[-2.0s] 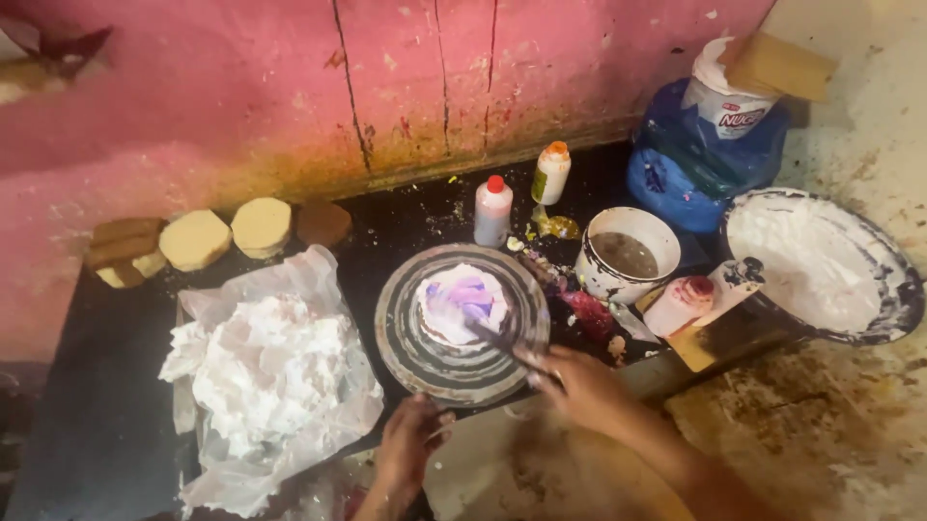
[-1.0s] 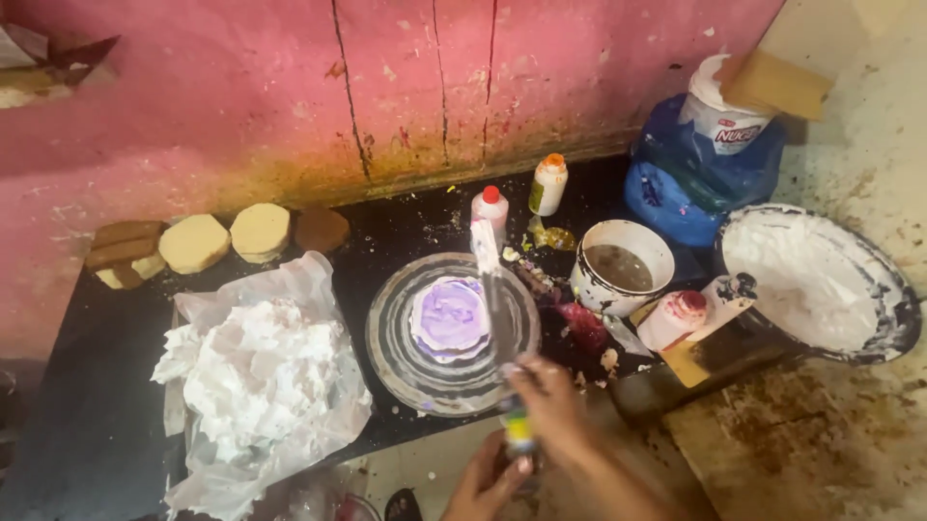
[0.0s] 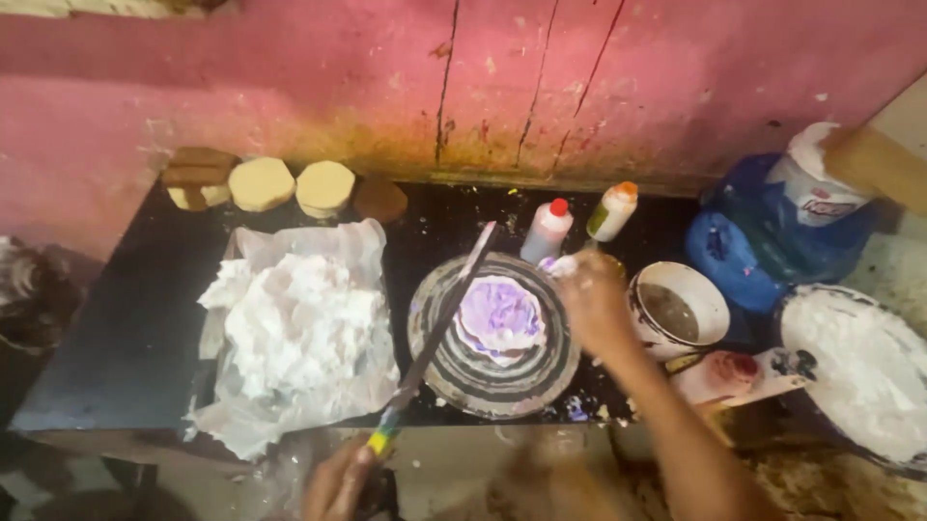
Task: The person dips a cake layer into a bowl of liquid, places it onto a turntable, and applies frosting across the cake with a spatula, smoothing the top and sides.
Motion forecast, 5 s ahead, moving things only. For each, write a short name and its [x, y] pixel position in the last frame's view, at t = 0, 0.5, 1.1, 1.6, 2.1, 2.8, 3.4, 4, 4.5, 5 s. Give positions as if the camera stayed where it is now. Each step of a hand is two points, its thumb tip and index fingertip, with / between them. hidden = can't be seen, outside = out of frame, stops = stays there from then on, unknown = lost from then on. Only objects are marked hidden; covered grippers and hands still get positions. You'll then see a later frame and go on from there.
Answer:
long metal spatula with yellow and black handle: [432, 347] [451, 286] [576, 333] [594, 400] hidden hidden [571, 383] stops
round chocolate cake layer: [380, 200] [380, 200] [361, 219] [399, 226] [675, 260] [684, 285] [672, 285] [703, 274] [662, 296] [688, 253]
left hand: [383, 480]/[369, 446] [422, 380]/[410, 353] [377, 222]/[373, 219] [391, 229]/[392, 212] [644, 248]/[654, 198] [685, 286]/[683, 278] [663, 286]/[676, 274] [686, 271]/[680, 265] [647, 300]/[656, 282] [681, 235]/[652, 213]
right hand: [565, 280]/[569, 273] [517, 310]/[516, 289] [574, 371]/[589, 347] [598, 367]/[599, 345] [679, 284]/[678, 255] [715, 294]/[718, 269] [709, 296]/[728, 261] [723, 293]/[736, 271] [747, 305]/[744, 293] [748, 250]/[693, 230]

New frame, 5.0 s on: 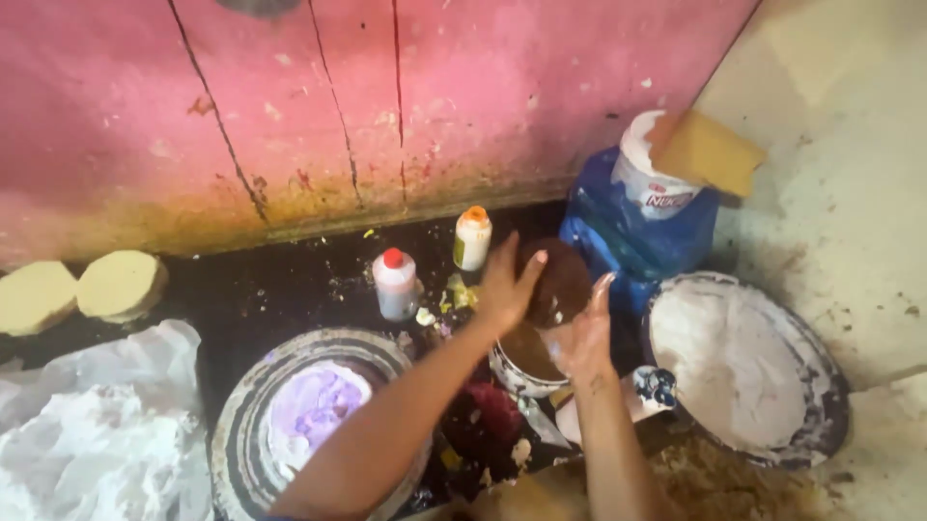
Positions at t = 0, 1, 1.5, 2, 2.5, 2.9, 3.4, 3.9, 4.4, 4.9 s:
long metal spatula with yellow and black handle: [454, 452] [454, 452] [454, 452] [454, 452] [454, 452] [454, 452] [454, 452] [454, 452] [466, 458] [492, 423]
round chocolate cake layer: [555, 282] [535, 318] [454, 331] [557, 305] [574, 313] [484, 292] [363, 390] [338, 402] [353, 403] [343, 401]
left hand: [545, 262]/[518, 236] [510, 303]/[497, 282] [435, 310]/[441, 273] [561, 288]/[561, 250] [582, 293]/[586, 262] [453, 286]/[456, 275] [324, 398]/[318, 374] [313, 451]/[311, 402] [351, 458]/[342, 412] [335, 473]/[325, 449]
right hand: [609, 274]/[557, 255] [575, 299]/[533, 295] [511, 326]/[453, 305] [585, 283]/[550, 261] [598, 284]/[570, 266] [517, 268]/[479, 267] [381, 377]/[375, 339] [426, 368]/[421, 346] [480, 446]/[481, 408] [504, 454]/[504, 433]

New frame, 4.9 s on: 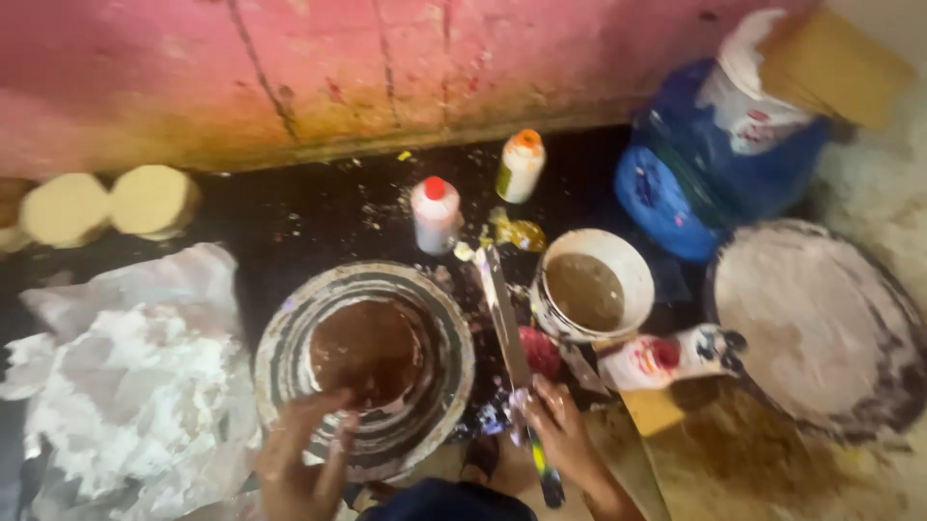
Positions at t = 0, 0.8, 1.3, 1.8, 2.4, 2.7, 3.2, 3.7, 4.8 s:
long metal spatula with yellow and black handle: [519, 373] [430, 396] [212, 364] [168, 383] [189, 346] [199, 370] [151, 351] [156, 346] [145, 313]
round chocolate cake layer: [368, 352] [368, 352] [341, 323] [325, 330] [337, 328] [330, 330] [325, 328] [340, 321] [340, 334]
round metal cake turntable: [365, 370] [365, 370] [331, 349] [316, 353] [324, 350] [321, 357] [316, 351] [329, 347] [326, 351]
small cake with purple and white frosting: [364, 368] [364, 368] [383, 316] [374, 318] [379, 320] [369, 326] [363, 325] [367, 322] [359, 335]
left hand: [353, 418]/[343, 394] [242, 447]/[269, 428] [322, 385]/[346, 384] [331, 403]/[355, 387] [335, 404]/[361, 388] [319, 401]/[339, 380] [326, 409]/[349, 392] [322, 403]/[346, 385] [314, 403]/[348, 394]
right hand: [527, 404]/[528, 382] [483, 417]/[470, 372] [327, 359]/[312, 338] [310, 358]/[293, 337] [323, 338]/[314, 318] [329, 359]/[322, 340] [301, 341]/[294, 323] [296, 332]/[291, 315] [289, 309]/[278, 295]

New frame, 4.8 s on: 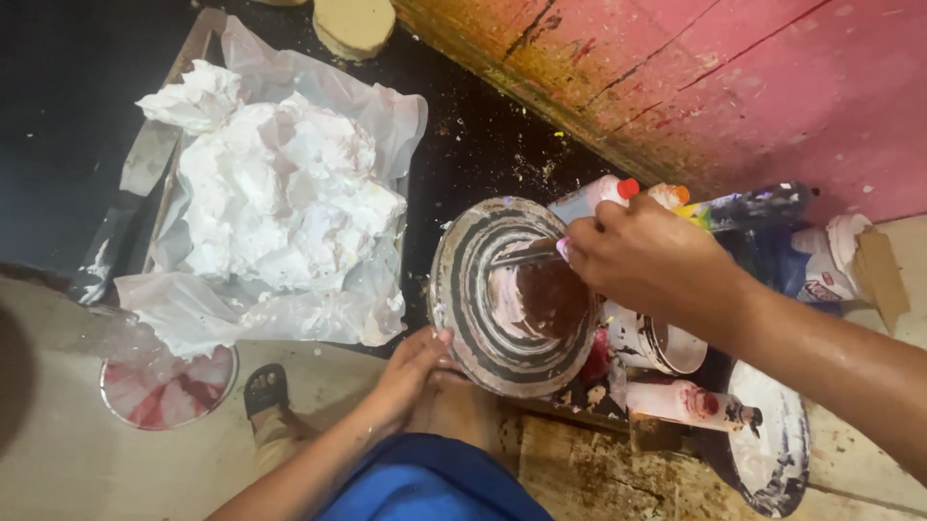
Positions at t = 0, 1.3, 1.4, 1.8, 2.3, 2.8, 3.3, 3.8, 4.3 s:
long metal spatula with yellow and black handle: [652, 227] [651, 312] [668, 332] [643, 420] [600, 384] [596, 402] [589, 433] [611, 485] [597, 501]
round chocolate cake layer: [550, 292] [570, 286] [582, 292] [610, 322] [666, 368] [615, 334] [823, 470] stops
round metal cake turntable: [514, 297] [532, 303] [542, 303] [571, 333] [632, 383] [588, 349] [773, 470] stops
small cake with purple and white frosting: [523, 295] [543, 293] [556, 300] [586, 333] [645, 383] [595, 351] [795, 475] stops
left hand: [447, 330]/[461, 335] [424, 313]/[445, 311] [447, 333]/[458, 336] [440, 368]/[442, 376] [466, 369]/[469, 366] [455, 362]/[450, 367] [600, 451]/[589, 463] [604, 406]/[598, 416] [558, 366]/[559, 370]
right hand: [608, 264]/[586, 243] [617, 347]/[618, 322] [647, 381]/[640, 360] [642, 440]/[647, 404] [603, 391]/[599, 381] [600, 418]/[596, 399] [594, 465]/[596, 429] [614, 509]/[615, 471] outside/[602, 487]

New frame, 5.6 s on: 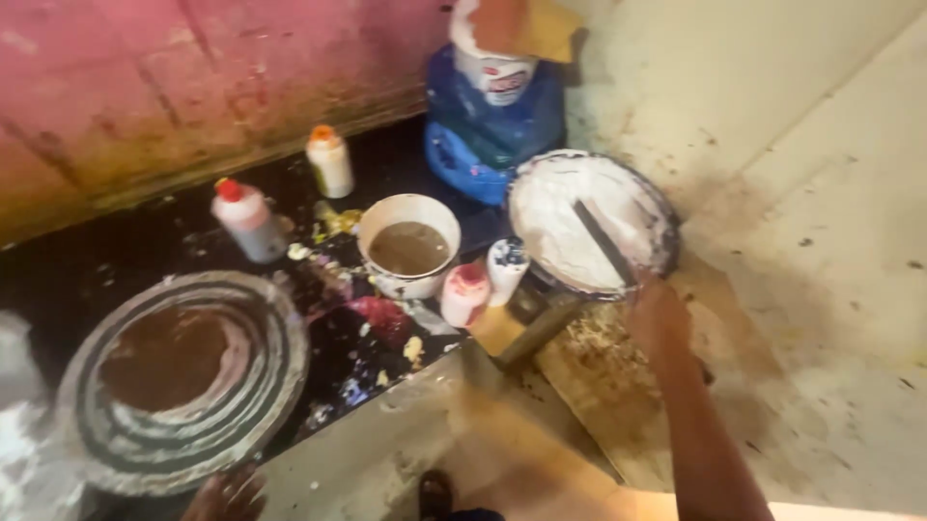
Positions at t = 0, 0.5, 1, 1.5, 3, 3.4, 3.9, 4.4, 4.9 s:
long metal spatula with yellow and black handle: [637, 287] [454, 326] outside [4, 464] [247, 316] [12, 459] outside outside outside
left hand: [217, 462]/[236, 451] [239, 446]/[252, 431] outside outside outside outside outside outside outside
right hand: [631, 289]/[633, 271] [480, 354]/[468, 329] [4, 473]/outside outside [264, 343]/[262, 314] [19, 469]/[19, 429] outside outside outside

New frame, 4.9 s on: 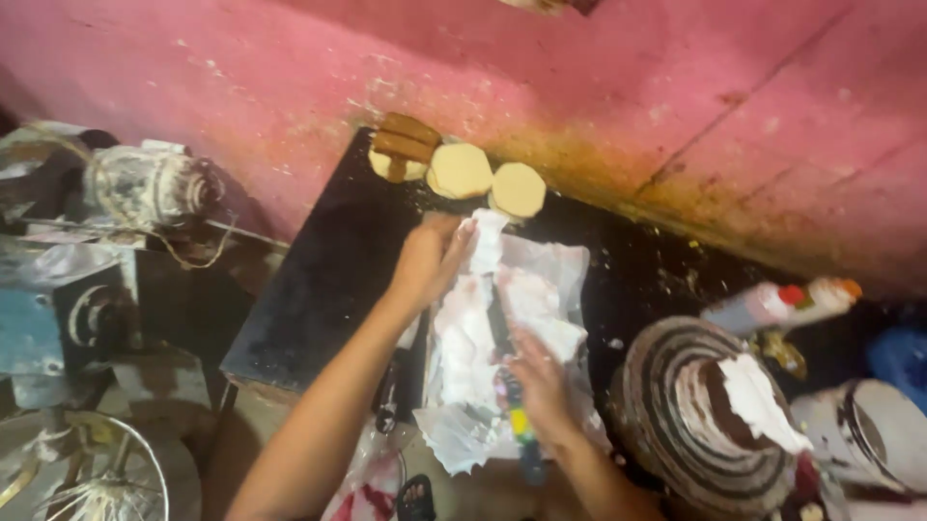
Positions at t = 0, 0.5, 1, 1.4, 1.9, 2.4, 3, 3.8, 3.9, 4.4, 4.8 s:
long metal spatula with yellow and black handle: [507, 362] outside outside outside outside outside outside outside outside outside outside
round chocolate cake layer: [736, 405] [736, 405] [736, 405] [737, 455] [732, 451] [718, 445] [719, 446] [733, 458] hidden hidden hidden
round metal cake turntable: [701, 417] [701, 417] [701, 417] [705, 448] [699, 444] [688, 448] [688, 442] [699, 453] [703, 451] [712, 455] [715, 453]
small cake with purple and white frosting: [717, 410] [717, 410] [717, 410] [716, 461] [711, 457] [699, 454] [699, 451] [711, 466] [715, 463] [726, 466] [730, 463]
left hand: [471, 231]/[469, 236] [624, 392]/[626, 369] [631, 442]/[598, 412] [632, 490]/[611, 470] [616, 468]/[611, 476] [597, 466]/[597, 472] [609, 485]/[608, 493] [609, 480]/[607, 483] [607, 476]/[607, 476] [612, 455]/[612, 469] [629, 476]/[627, 494]
right hand: [507, 364]/[508, 328] outside outside outside outside outside outside outside outside outside outside

